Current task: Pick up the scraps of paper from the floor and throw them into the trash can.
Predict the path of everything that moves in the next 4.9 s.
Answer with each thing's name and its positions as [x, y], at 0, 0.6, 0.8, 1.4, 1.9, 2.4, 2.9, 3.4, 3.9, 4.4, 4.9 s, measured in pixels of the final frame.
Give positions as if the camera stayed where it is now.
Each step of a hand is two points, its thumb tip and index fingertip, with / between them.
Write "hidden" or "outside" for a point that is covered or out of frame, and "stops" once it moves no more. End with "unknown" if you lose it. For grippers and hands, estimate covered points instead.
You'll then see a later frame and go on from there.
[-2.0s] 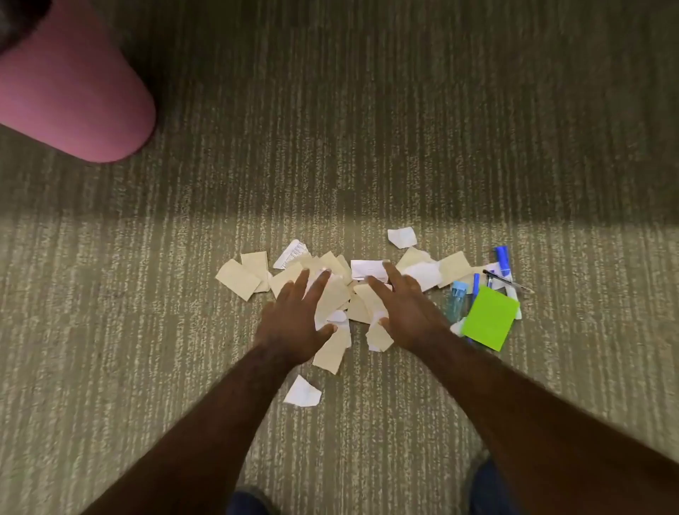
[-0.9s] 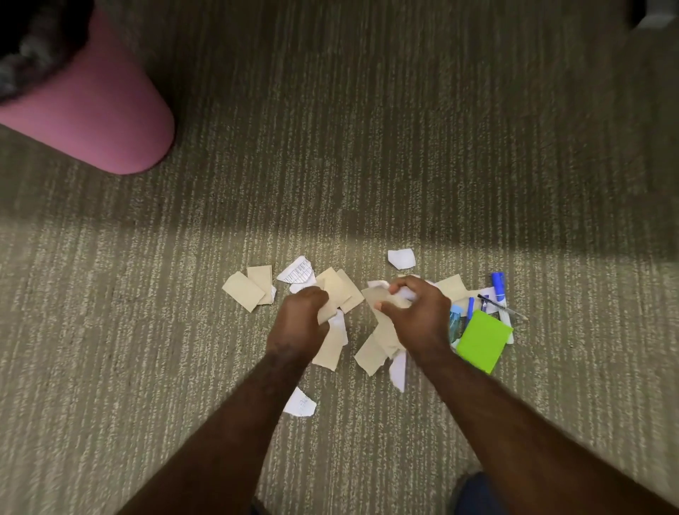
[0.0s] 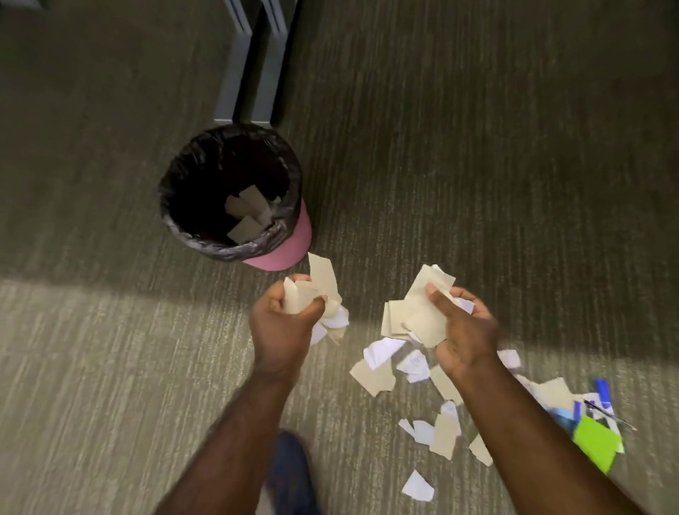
bunch of paper scraps: [316, 297] [203, 187] [224, 206] hidden hidden hidden hidden hidden hidden hidden hidden
bunch of paper scraps: [424, 308] [240, 181] [246, 189] hidden hidden hidden hidden hidden hidden hidden hidden
bunch of paper scraps: [372, 376] [372, 376] [372, 376] [372, 376] [378, 372] [377, 383] [429, 494] [427, 497] [421, 462] [416, 430] [424, 395]
bunch of paper scraps: [446, 384] [446, 384] [446, 384] [446, 384] [446, 378] [459, 382] [438, 430] [456, 443] [481, 442] [478, 431] [483, 411]
left hand: [322, 301]/[313, 284] [221, 171]/[205, 180] [218, 169]/[201, 171] [365, 394]/[367, 371] [372, 396]/[378, 352] [381, 384]/[373, 377] [436, 501]/[428, 489] [417, 504]/[430, 474] [422, 468]/[416, 460] [413, 433]/[412, 415] [420, 405]/[422, 378]
right hand: [428, 289]/[447, 289] [236, 156]/[256, 153] [245, 171]/[248, 157] [436, 387]/[435, 378] [439, 389]/[464, 374] [459, 390]/[467, 388] [440, 445]/[440, 432] [456, 454]/[474, 434] [478, 452]/[494, 445] [479, 443]/[492, 428] [490, 417]/[499, 409]

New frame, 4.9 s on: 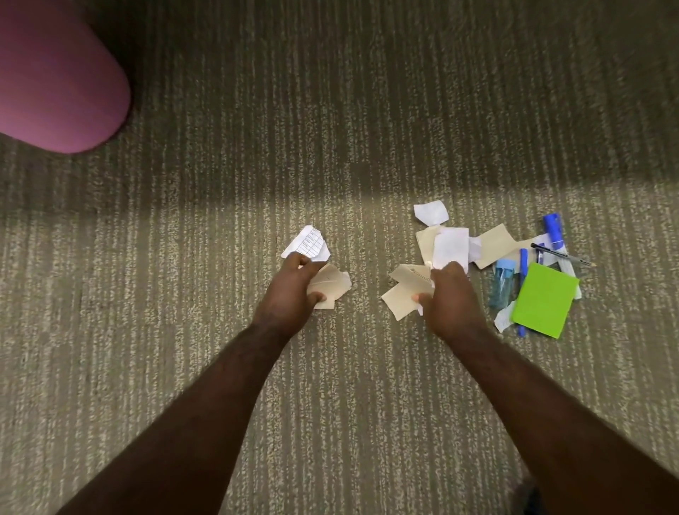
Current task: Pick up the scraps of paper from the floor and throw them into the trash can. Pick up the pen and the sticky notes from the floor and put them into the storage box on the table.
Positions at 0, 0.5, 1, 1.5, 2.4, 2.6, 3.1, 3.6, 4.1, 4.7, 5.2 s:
bunch of paper scraps: [329, 286] [332, 265] [317, 240] [325, 242] [326, 260] [337, 254] [318, 243] outside outside outside hidden
bunch of paper scraps: [410, 290] [405, 270] [424, 238] [418, 221] [411, 219] [401, 225] [419, 219] outside outside outside hidden
left hand: [322, 298]/[322, 263] [322, 265]/[323, 259] [310, 248]/[300, 230] [333, 254]/[325, 229] [325, 271]/[312, 255] [337, 263]/[332, 250] [330, 257]/[314, 232] outside outside outside [354, 270]/[364, 259]
right hand: [418, 294]/[430, 281] [412, 282]/[421, 271] [428, 246]/[437, 233] [420, 229]/[430, 213] [421, 225]/[419, 212] [408, 234]/[406, 225] [428, 238]/[417, 214] outside outside outside [447, 292]/[439, 267]

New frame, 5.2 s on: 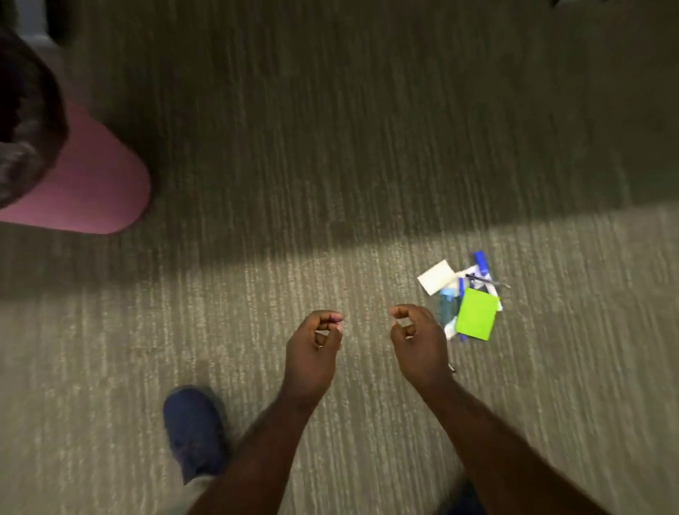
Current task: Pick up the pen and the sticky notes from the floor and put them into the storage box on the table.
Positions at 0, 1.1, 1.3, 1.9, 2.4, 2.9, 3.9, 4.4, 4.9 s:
beige paper scraps: [437, 277] [449, 278] [449, 283] [457, 282] [466, 279] [434, 312] [433, 358] [413, 361] [229, 268]
white paper scraps: [473, 275] [473, 275] [476, 274] [491, 289] [530, 294] [462, 358] [457, 331] [460, 358] [310, 278]
left hand: [344, 327]/[349, 321] [433, 297]/[458, 263] [433, 302]/[449, 268] [449, 293]/[457, 270] [458, 280]/[454, 273] [427, 309]/[435, 300] [439, 341]/[429, 340] [410, 330]/[406, 336] [205, 262]/[209, 248]
right hand: [403, 331]/[397, 315] [486, 281]/[476, 264] [488, 279]/[480, 261] [498, 281]/[507, 285] [531, 287]/[530, 285] [455, 350]/[458, 361] [453, 338]/[463, 318] [455, 340]/[461, 348] [312, 253]/[315, 263]

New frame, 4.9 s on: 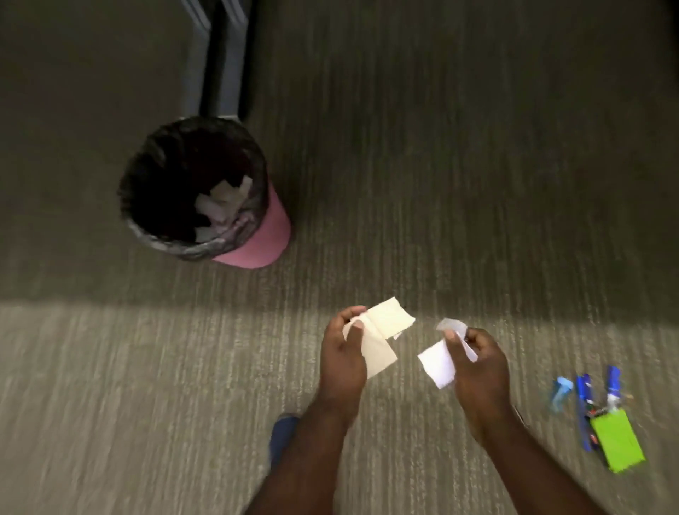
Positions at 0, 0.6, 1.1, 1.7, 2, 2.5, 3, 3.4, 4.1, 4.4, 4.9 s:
beige paper scraps: [379, 332] [168, 216] [176, 193] hidden hidden hidden hidden hidden hidden hidden hidden
white paper scraps: [446, 354] [200, 209] [201, 186] hidden hidden hidden hidden hidden hidden hidden hidden
long dark striped pencil: [515, 421] [515, 421] [515, 421] [515, 421] [515, 421] [517, 421] [536, 371] [550, 372] [483, 360] [470, 372] [507, 365]
short dark pencil: [609, 407] [609, 407] [609, 407] [609, 407] [609, 407] [609, 407] [622, 395] [567, 407] hidden hidden hidden
bunch of blue pens: [587, 409] [587, 409] [587, 409] [587, 409] [587, 409] [587, 409] [587, 409] [587, 409] [583, 391] [576, 391] [665, 401]
left hand: [358, 323]/[365, 313] [141, 208]/[142, 212] [236, 269]/[234, 261] [477, 425]/[484, 424] [523, 425]/[513, 432] [534, 408]/[517, 416] [553, 384]/[550, 393] [571, 385]/[572, 395] [496, 373]/[505, 386] [485, 383]/[493, 398] [531, 380]/[545, 392]
right hand: [447, 330]/[445, 339] [210, 200]/[219, 191] [286, 274]/[281, 265] [552, 456]/[546, 443] [606, 473]/[602, 464] [621, 409]/[628, 411] [617, 397]/[623, 398] [561, 400]/[576, 400] [576, 396]/[599, 395] [580, 398]/[587, 400] [673, 399]/[662, 407]

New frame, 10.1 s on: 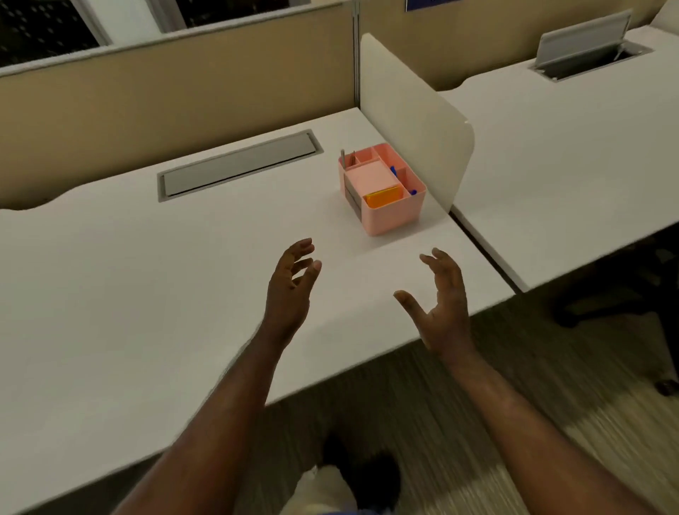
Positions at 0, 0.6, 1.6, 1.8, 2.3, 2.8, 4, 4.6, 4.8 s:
small light blue capped tube: hidden hidden outside outside outside outside outside outside [314, 453]
green sticky note pad: hidden outside outside outside outside outside outside outside [371, 442]
left hand: [319, 271]/[311, 249] outside outside outside outside outside outside outside [356, 436]/[350, 434]
right hand: [395, 297]/[418, 265] outside outside outside outside outside outside outside [389, 439]/[383, 435]

